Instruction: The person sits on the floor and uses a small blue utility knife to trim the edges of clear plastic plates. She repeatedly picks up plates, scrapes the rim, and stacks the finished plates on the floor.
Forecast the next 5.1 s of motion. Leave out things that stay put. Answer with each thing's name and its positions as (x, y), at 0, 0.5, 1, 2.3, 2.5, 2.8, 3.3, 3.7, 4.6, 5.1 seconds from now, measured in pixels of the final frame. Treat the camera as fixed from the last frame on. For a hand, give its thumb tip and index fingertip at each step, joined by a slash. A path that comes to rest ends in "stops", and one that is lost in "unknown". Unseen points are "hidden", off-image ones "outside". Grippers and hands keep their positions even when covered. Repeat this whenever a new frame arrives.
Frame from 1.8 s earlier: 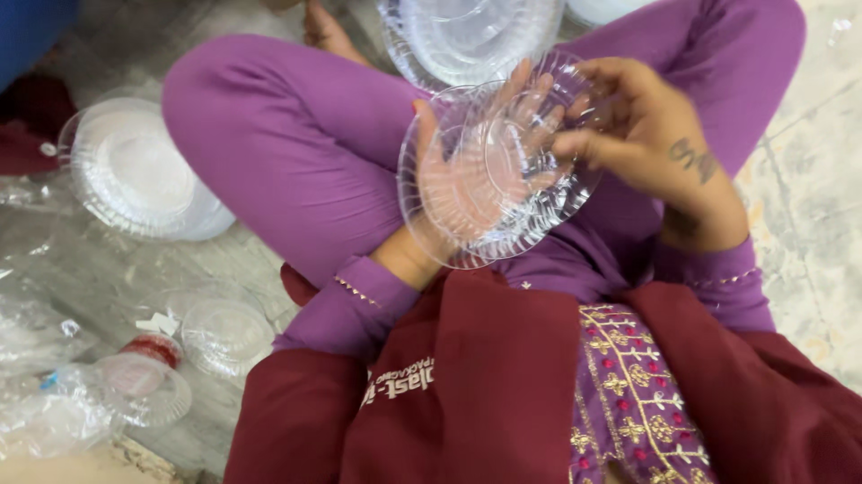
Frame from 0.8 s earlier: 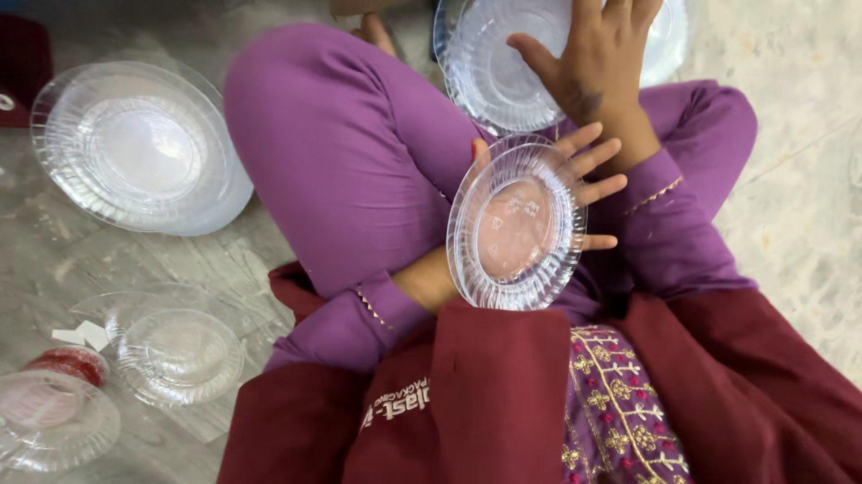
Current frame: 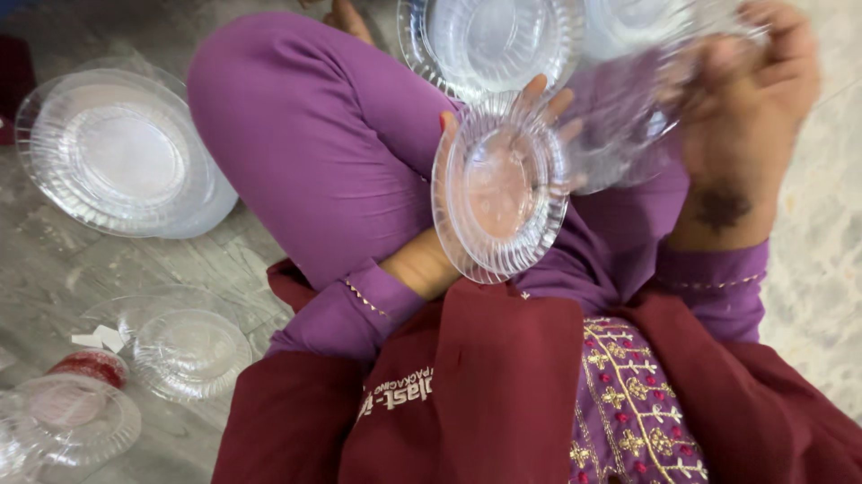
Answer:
small bunch of clear plastic plates: (500, 188) (549, 220) hidden hidden hidden hidden hidden hidden hidden hidden
stack of clear plastic plates: (633, 19) (633, 19) (633, 19) outside outside outside outside outside hidden hidden
stack of clear plastic plates: (496, 38) (496, 38) (496, 38) (496, 38) (496, 38) (496, 38) (496, 38) (496, 38) (509, 27) (559, 92)
left hand: (450, 107)/(544, 86) (545, 157)/(516, 99) (628, 109)/(575, 64) outside outside outside outside outside (477, 59)/outside (527, 107)/outside
right hand: (723, 45)/(741, 23) (549, 206)/(543, 150) outside outside outside outside outside outside (516, 52)/(558, 1) (548, 109)/(602, 61)

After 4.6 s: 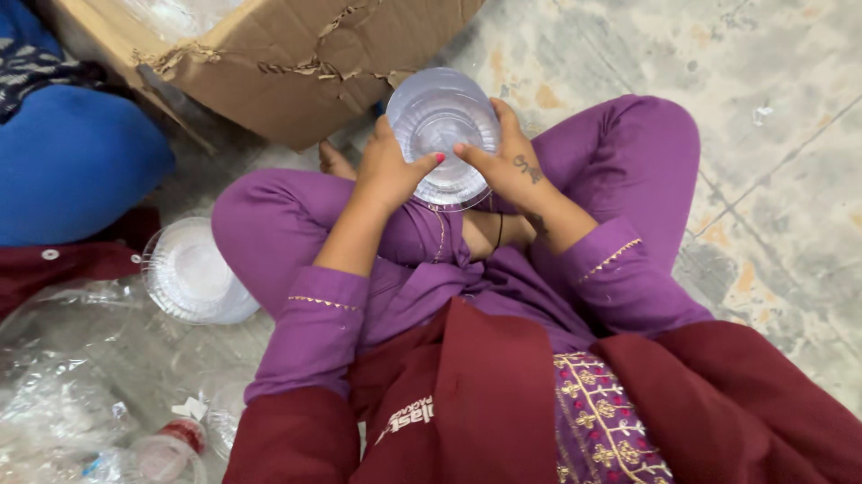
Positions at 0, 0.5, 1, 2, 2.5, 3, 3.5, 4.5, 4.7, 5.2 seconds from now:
stack of clear plastic plates: (443, 136) (461, 181) (485, 299) (464, 352) (475, 361) (477, 367) (480, 369) (495, 370) stops
left hand: (437, 160)/(388, 123) (465, 192)/(385, 131) (401, 215)/(466, 192) (429, 309)/(523, 272) (434, 327)/(528, 283) (443, 327)/(527, 286) (444, 332)/(533, 286) (465, 326)/(535, 293) (468, 326)/(535, 293) (475, 328)/(538, 295)
right hand: (461, 150)/(495, 103) (476, 191)/(500, 148) (506, 269)/(487, 228) (540, 429)/(567, 345) (531, 419)/(572, 354) (526, 376)/(552, 270) (531, 392)/(578, 331) (565, 388)/(605, 333) (575, 406)/(607, 340) (560, 391)/(581, 311)

